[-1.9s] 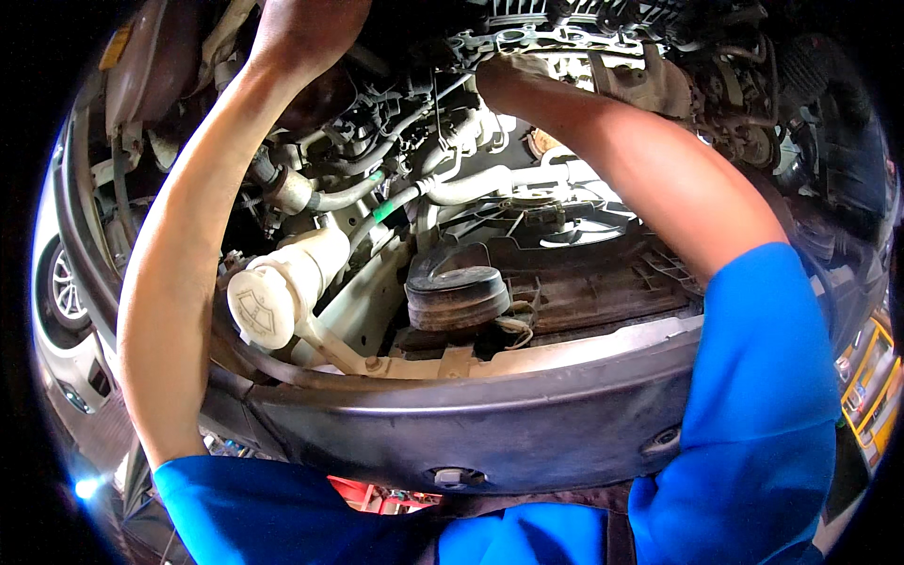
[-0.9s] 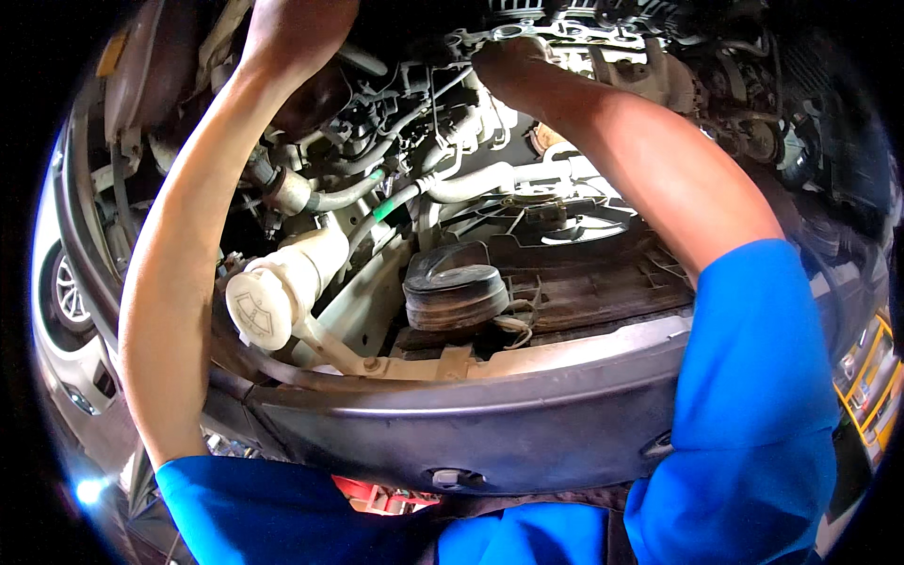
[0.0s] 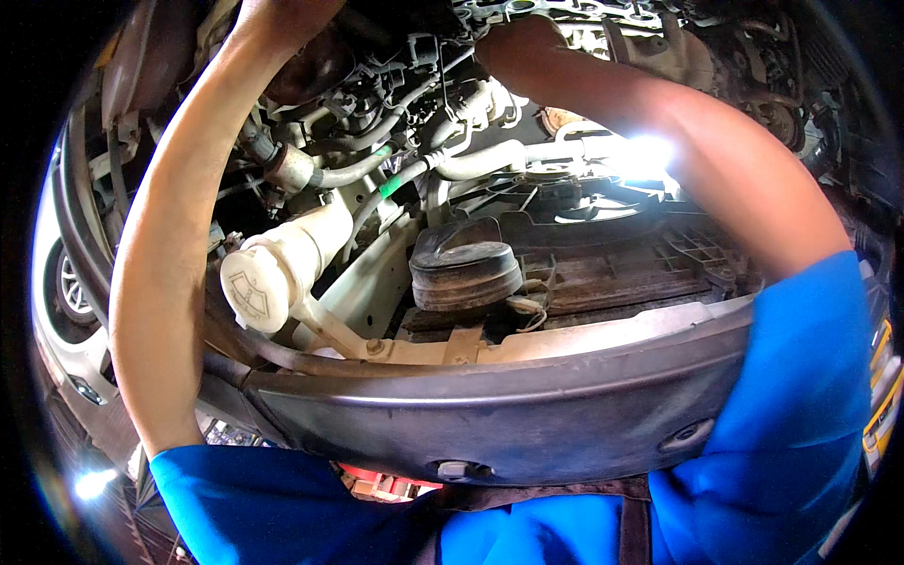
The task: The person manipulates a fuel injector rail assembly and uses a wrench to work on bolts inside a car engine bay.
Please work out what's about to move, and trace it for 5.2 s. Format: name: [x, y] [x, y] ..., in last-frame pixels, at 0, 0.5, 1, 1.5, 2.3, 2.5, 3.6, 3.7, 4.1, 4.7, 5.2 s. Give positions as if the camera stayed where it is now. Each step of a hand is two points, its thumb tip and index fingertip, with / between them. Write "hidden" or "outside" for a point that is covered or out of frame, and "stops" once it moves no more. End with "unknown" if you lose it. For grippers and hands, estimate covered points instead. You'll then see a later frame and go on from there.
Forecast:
right hand: [525, 65]/[516, 58] [492, 61]/[499, 52] [514, 55]/[513, 51] [524, 51]/[522, 48] [531, 52]/[525, 45] [530, 55]/[528, 51] [522, 40]/[517, 38] [523, 43]/[520, 41] [523, 44]/[519, 43] [515, 51]/[513, 50] [514, 60]/[512, 59]

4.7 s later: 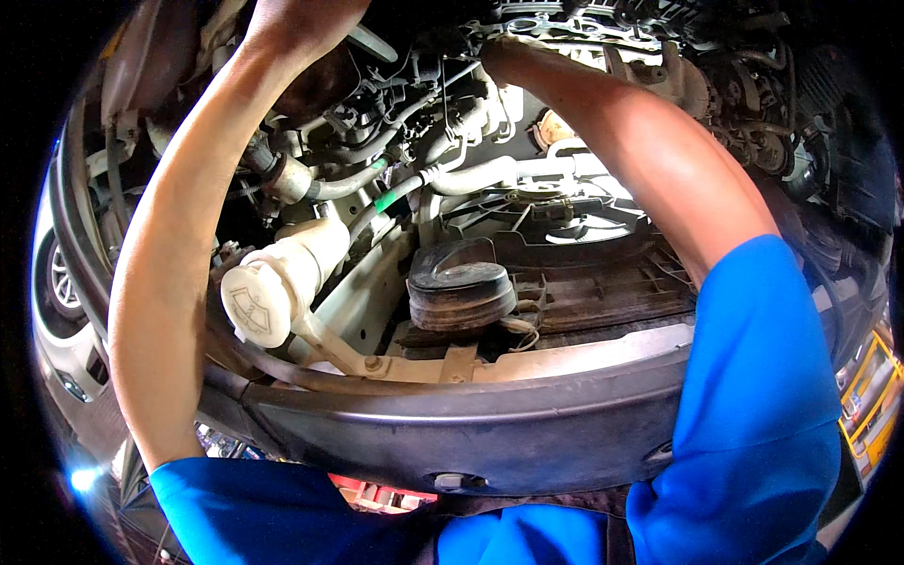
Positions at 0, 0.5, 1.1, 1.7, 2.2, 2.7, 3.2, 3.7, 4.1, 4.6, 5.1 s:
right hand: [503, 68]/[501, 67] [502, 77]/[500, 76] [506, 72]/[506, 72] [494, 46]/[492, 41] [491, 54]/[488, 50] [489, 67]/[485, 64] [501, 53]/[496, 54] [492, 51]/[488, 51] [504, 50]/[500, 52] [498, 42]/[494, 44] [477, 53]/[475, 55]

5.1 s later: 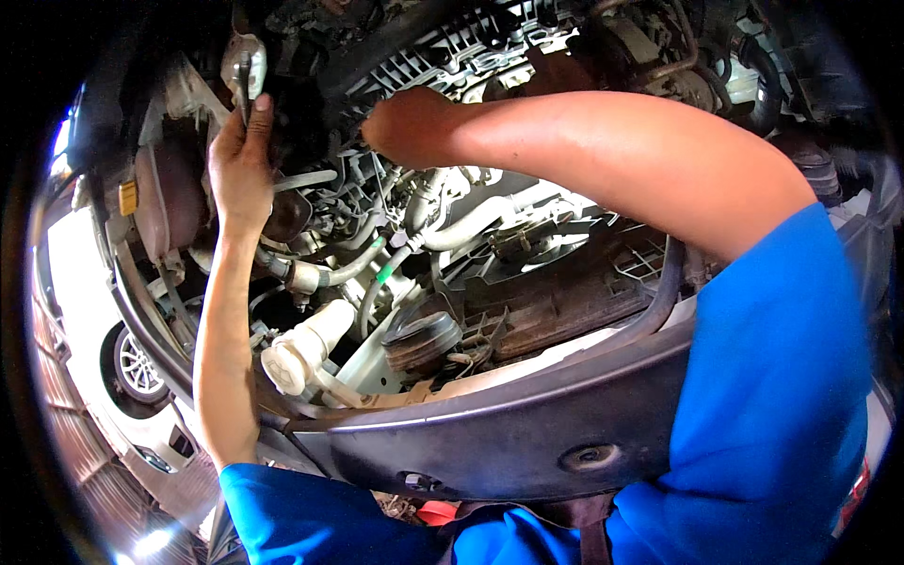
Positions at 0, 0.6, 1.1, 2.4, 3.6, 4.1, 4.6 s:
metal wrench and locking pliers bunch: [244, 78] [417, 186] [453, 163] hidden hidden hidden hidden
left hand: [265, 96]/[276, 104] [426, 200]/[432, 216] [441, 141]/[450, 151] [448, 112]/[456, 130] [447, 112]/[448, 127] [445, 149]/[442, 162] [447, 132]/[439, 149]
right hand: [398, 139]/[400, 140] [411, 121]/[417, 123] [419, 123]/[412, 126] [416, 125]/[426, 123] [423, 126]/[431, 128] [411, 126]/[416, 126] [409, 125]/[418, 125]

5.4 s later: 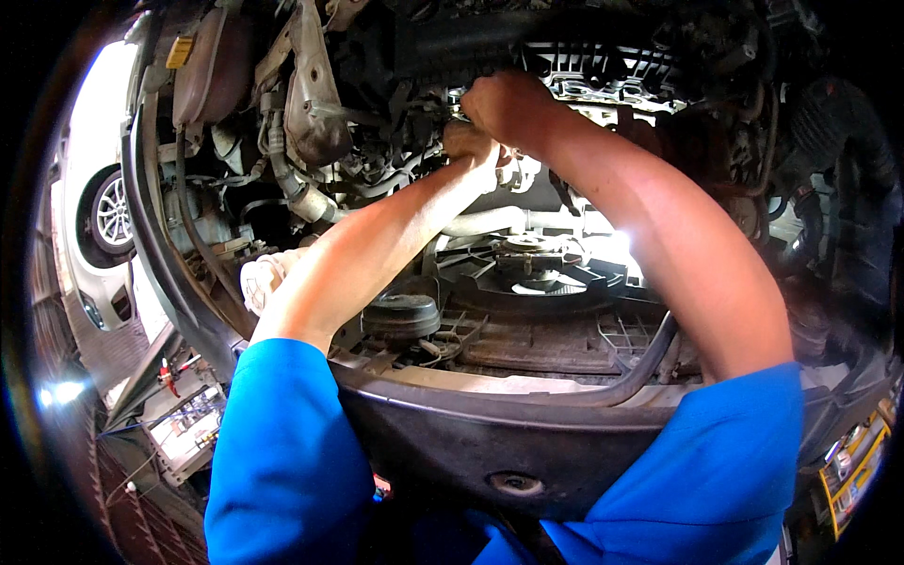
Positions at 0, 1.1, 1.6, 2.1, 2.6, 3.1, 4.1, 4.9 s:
metal wrench and locking pliers bunch: hidden hidden hidden hidden hidden [484, 124] [478, 129] [441, 124]
left hand: [508, 119]/[497, 134] [519, 114]/[504, 117] [519, 115]/[503, 112] [503, 116]/[497, 112] [496, 107]/[496, 123] [485, 106]/[495, 127] [473, 125]/[484, 140] [446, 122]/[449, 144]
right hand: [476, 113]/[483, 115] [494, 123]/[496, 121] [496, 125]/[495, 123] [507, 125]/[503, 124] [512, 138]/[508, 132] [522, 148]/[516, 142] [510, 122]/[511, 118] unknown

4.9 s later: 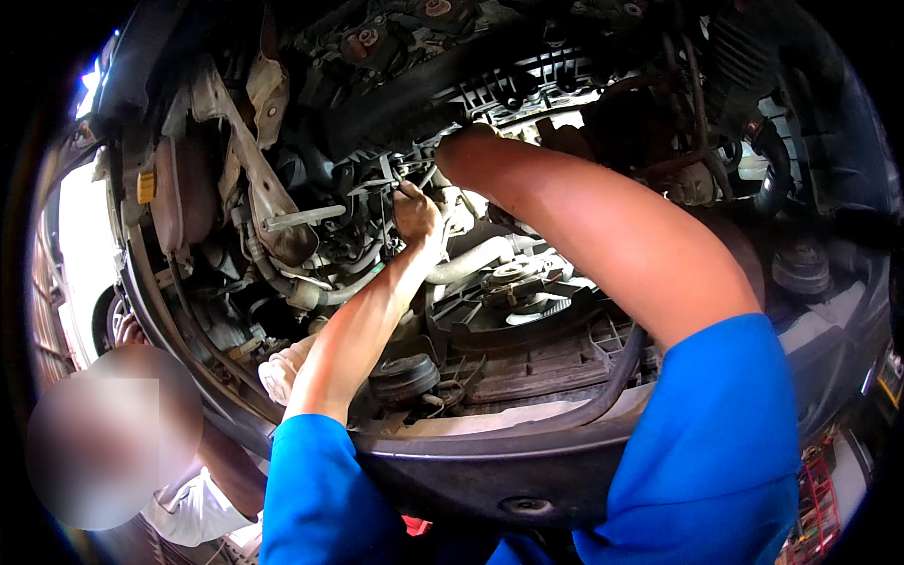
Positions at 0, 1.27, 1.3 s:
metal wrench and locking pliers bunch: [401, 184] [441, 182] [442, 182]
left hand: [404, 181]/[415, 200] [441, 180]/[439, 185] [443, 180]/[442, 185]

